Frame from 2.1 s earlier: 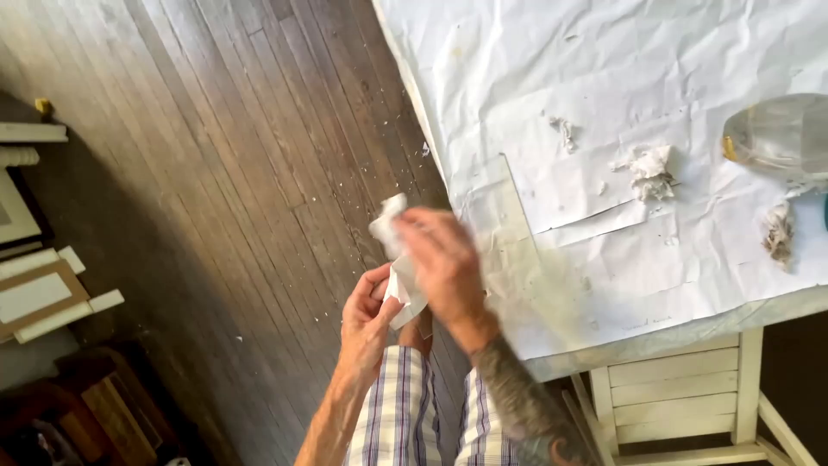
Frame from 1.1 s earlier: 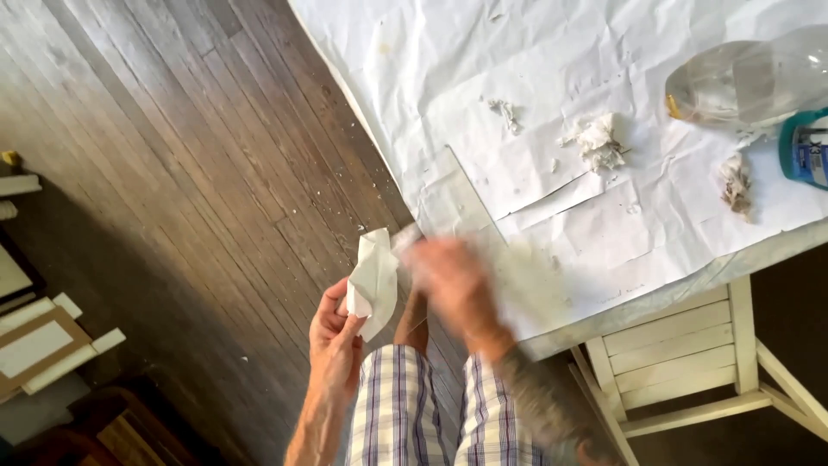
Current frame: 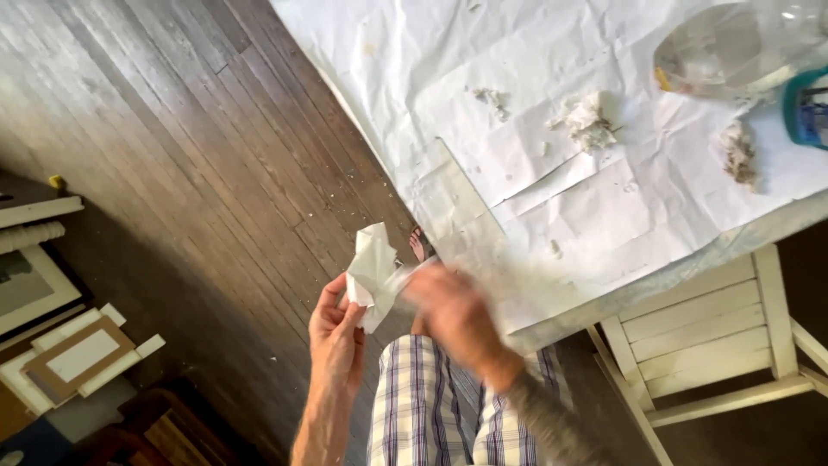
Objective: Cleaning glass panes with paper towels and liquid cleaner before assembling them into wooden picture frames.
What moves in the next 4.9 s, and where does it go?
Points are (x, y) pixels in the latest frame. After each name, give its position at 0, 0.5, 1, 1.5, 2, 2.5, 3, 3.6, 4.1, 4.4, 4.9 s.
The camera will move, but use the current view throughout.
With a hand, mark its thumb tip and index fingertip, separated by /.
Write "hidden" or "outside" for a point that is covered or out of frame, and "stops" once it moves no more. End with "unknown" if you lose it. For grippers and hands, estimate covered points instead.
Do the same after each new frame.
clear glass pane: (442, 246) (445, 248) (435, 249) (444, 250) (434, 246) (426, 238) (435, 261) (446, 261) (441, 259) stops
folded white paper towel: (371, 274) (374, 275) (379, 272) (369, 288) (361, 273) (357, 266) (373, 276) (389, 271) (384, 270) stops
large crumpled white paper towel: (404, 281) (480, 201) (399, 193) (344, 211) (398, 241) (619, 204) stops
blue-labelled Cif spray bottle: (807, 109) (807, 109) (807, 109) (807, 109) (807, 109) (807, 109) outside (583, 310) (621, 319) (674, 305) outside
left hand: (363, 296)/(355, 275) (364, 297)/(356, 276) (367, 294)/(361, 275) (362, 296)/(355, 278) (350, 297)/(333, 274) (342, 291)/(342, 273) (366, 285)/(360, 268) (367, 289)/(375, 274) (361, 288)/(367, 273) (362, 287)/(368, 272) (350, 289)/(363, 267)
right hand: (421, 295)/(399, 287) (484, 214)/(481, 197) (419, 205)/(401, 184) (355, 231)/(338, 219) (437, 255)/(426, 236) outside outside (545, 362)/(542, 322) (578, 368)/(571, 335) (624, 346)/(620, 315) outside

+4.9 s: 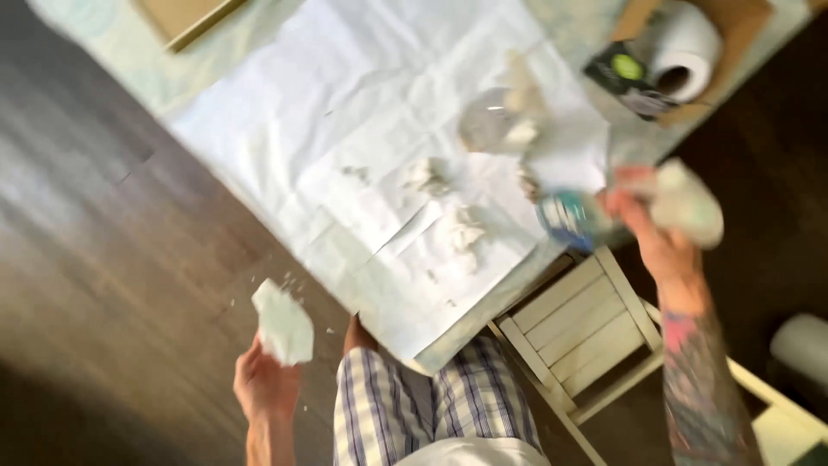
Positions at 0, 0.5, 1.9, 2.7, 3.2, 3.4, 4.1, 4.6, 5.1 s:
clear glass pane: (334, 300) (332, 291) (313, 283) (311, 284) (320, 283) (316, 285) (318, 285) (306, 289) (318, 289)
folded white paper towel: (283, 322) (282, 321) (283, 319) (273, 308) (279, 320) (274, 322) (279, 326) (275, 322) (269, 293)
small white paper towel wad: (521, 133) (521, 133) (280, 241) (215, 351) (302, 273) (240, 382) (261, 385) (202, 396) (213, 321)
blue-labelled Cif spray bottle: (615, 214) (612, 105) hidden (507, 138) stops
left hand: (256, 345)/(268, 324) (236, 346)/(262, 322) (232, 343)/(271, 314) (209, 359)/(257, 318) (199, 351)/(266, 312) (192, 356)/(262, 319) (196, 364)/(266, 323) (191, 360)/(265, 317) (208, 354)/(257, 325)
right hand: (617, 192)/(610, 209) (607, 85)/(645, 50) (285, 249)/(281, 238) (245, 358)/(228, 342) (314, 290)/(306, 276) (279, 366)/(257, 362) (292, 373)/(279, 368) (233, 387)/(216, 373) (228, 333)/(220, 324)

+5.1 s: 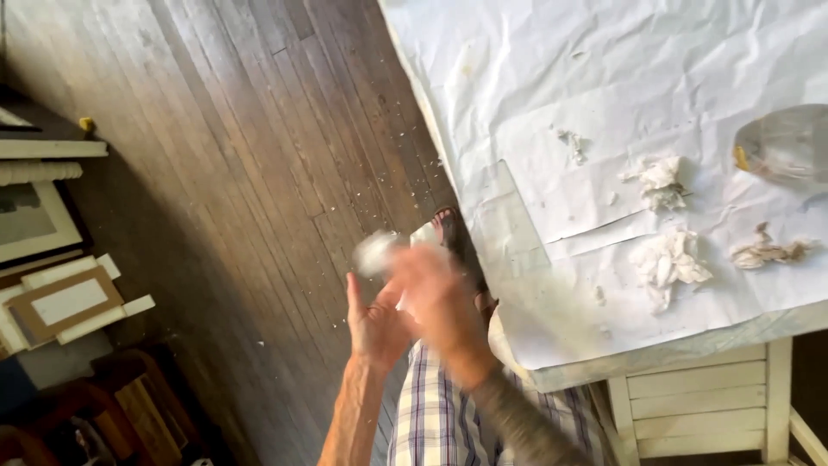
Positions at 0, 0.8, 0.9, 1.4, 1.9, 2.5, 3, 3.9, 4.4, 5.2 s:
folded white paper towel: (424, 238) (410, 306) (424, 280) (429, 279) (425, 274) (428, 273) (434, 278) (433, 274) (433, 285) (426, 282)
large crumpled white paper towel: (669, 263) (669, 263) (669, 263) (677, 248) (685, 234) (505, 165) (521, 174) (499, 168) (499, 167) (485, 163)
small white paper towel wad: (376, 252) (378, 239) (518, 192) (647, 88) (624, 94) stops
left hand: (350, 276)/(399, 266) (347, 272)/(406, 264) (348, 273)/(413, 265) (351, 268)/(413, 262) (349, 271)/(408, 263) (359, 276)/(417, 259) (357, 277)/(420, 260) (383, 280)/(420, 264) (417, 294)/(415, 272) (414, 293)/(411, 269)
right hand: (390, 272)/(387, 261) (418, 253)/(421, 230) (531, 196)/(527, 185) (682, 107)/(678, 83) (651, 266)/(663, 245) (495, 186)/(493, 168) (531, 187)/(520, 166) (497, 184)/(487, 166) (507, 178)/(500, 155) (472, 187)/(467, 172)

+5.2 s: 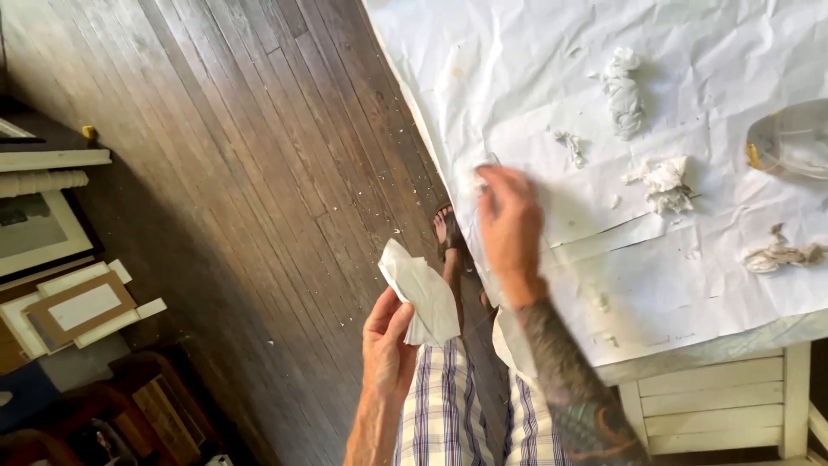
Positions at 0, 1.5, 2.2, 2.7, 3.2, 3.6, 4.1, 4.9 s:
clear glass pane: (468, 265) (467, 263) (469, 260) (469, 257) (470, 257) (469, 256) (469, 248) (471, 259)
folded white paper towel: (422, 295) (410, 295) (410, 294) (411, 290) (409, 291) (409, 289) (408, 282) (407, 294)
large crumpled white paper towel: (474, 179) (499, 199) (446, 261) (541, 232) (465, 303) (521, 265) (460, 310) (450, 280)
right hand: (464, 199)/(458, 183) (490, 226)/(484, 213) (457, 286)/(449, 271) (519, 262)/(504, 254) (492, 315)/(474, 307) (519, 284)/(506, 273) (463, 331)/(463, 331) (473, 297)/(464, 282)

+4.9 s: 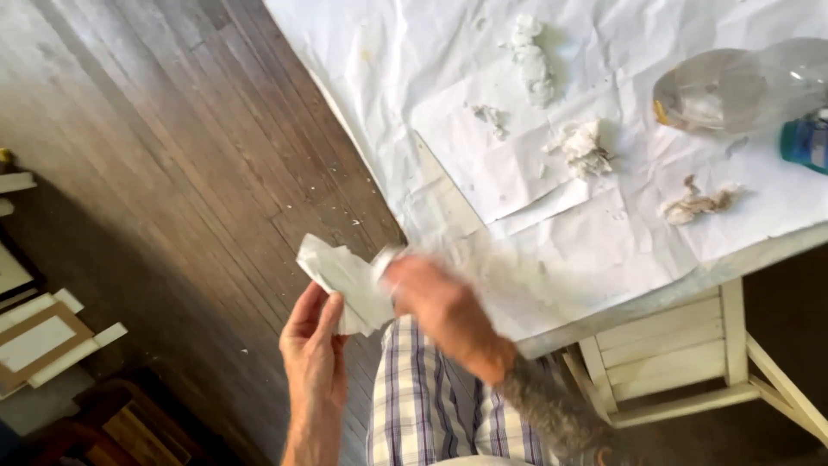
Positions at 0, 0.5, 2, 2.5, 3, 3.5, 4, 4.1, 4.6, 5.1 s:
large crumpled white paper towel: (387, 265) (455, 219) (354, 176) (369, 171) (292, 215) (390, 153) (406, 195) (403, 209) (420, 152) (448, 185)
right hand: (413, 279)/(401, 265) (458, 220)/(449, 204) (369, 189)/(357, 170) (390, 182)/(372, 168) (336, 234)/(307, 219) (386, 196)/(369, 172) (417, 222)/(407, 199) (409, 242)/(395, 224) (441, 183)/(429, 160) (462, 207)/(448, 186)

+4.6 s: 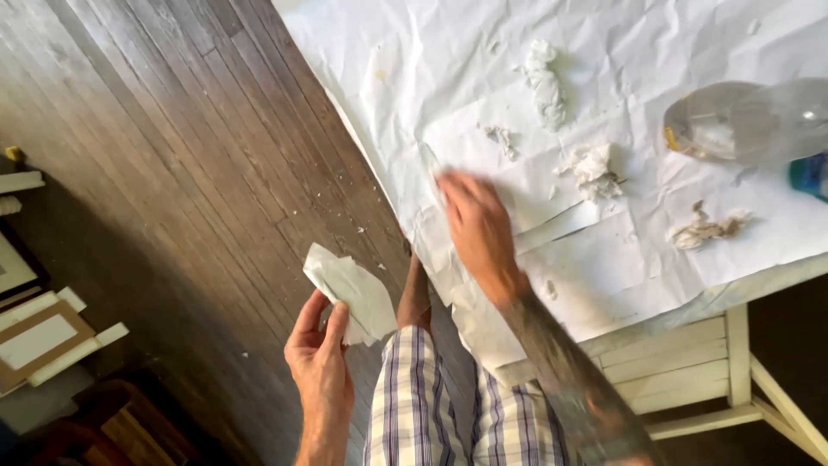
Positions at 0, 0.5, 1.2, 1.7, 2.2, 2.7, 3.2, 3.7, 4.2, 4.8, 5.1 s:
clear glass pane: (409, 256) (410, 258) (412, 254) (413, 255) (402, 261) (405, 262) (408, 263) (419, 255) (424, 259) (458, 269) (451, 275)
folded white paper towel: (352, 294) (354, 296) (356, 291) (354, 293) (352, 297) (354, 298) (356, 306) (357, 297) (339, 265) (431, 263) (428, 268)
large crumpled white paper towel: (437, 177) (464, 211) (409, 282) (393, 290) (438, 267) (360, 210) (498, 250) (651, 280) stops
left hand: (343, 309)/(329, 288) (344, 308)/(331, 287) (316, 308)/(337, 284) (305, 308)/(335, 281) (308, 307)/(337, 276) (298, 310)/(336, 276) (337, 314)/(331, 283) (353, 301)/(348, 284) (329, 307)/(338, 286) (418, 302)/(443, 300) (417, 308)/(442, 304)
right hand: (457, 208)/(445, 185) (477, 232)/(464, 211) (437, 288)/(425, 278) (405, 311)/(399, 304) (447, 263)/(439, 256) (387, 227)/(375, 209) (514, 254)/(507, 231) (638, 287)/(656, 266) (680, 327)/(683, 312) (496, 365)/(523, 292) (447, 375)/(485, 275)

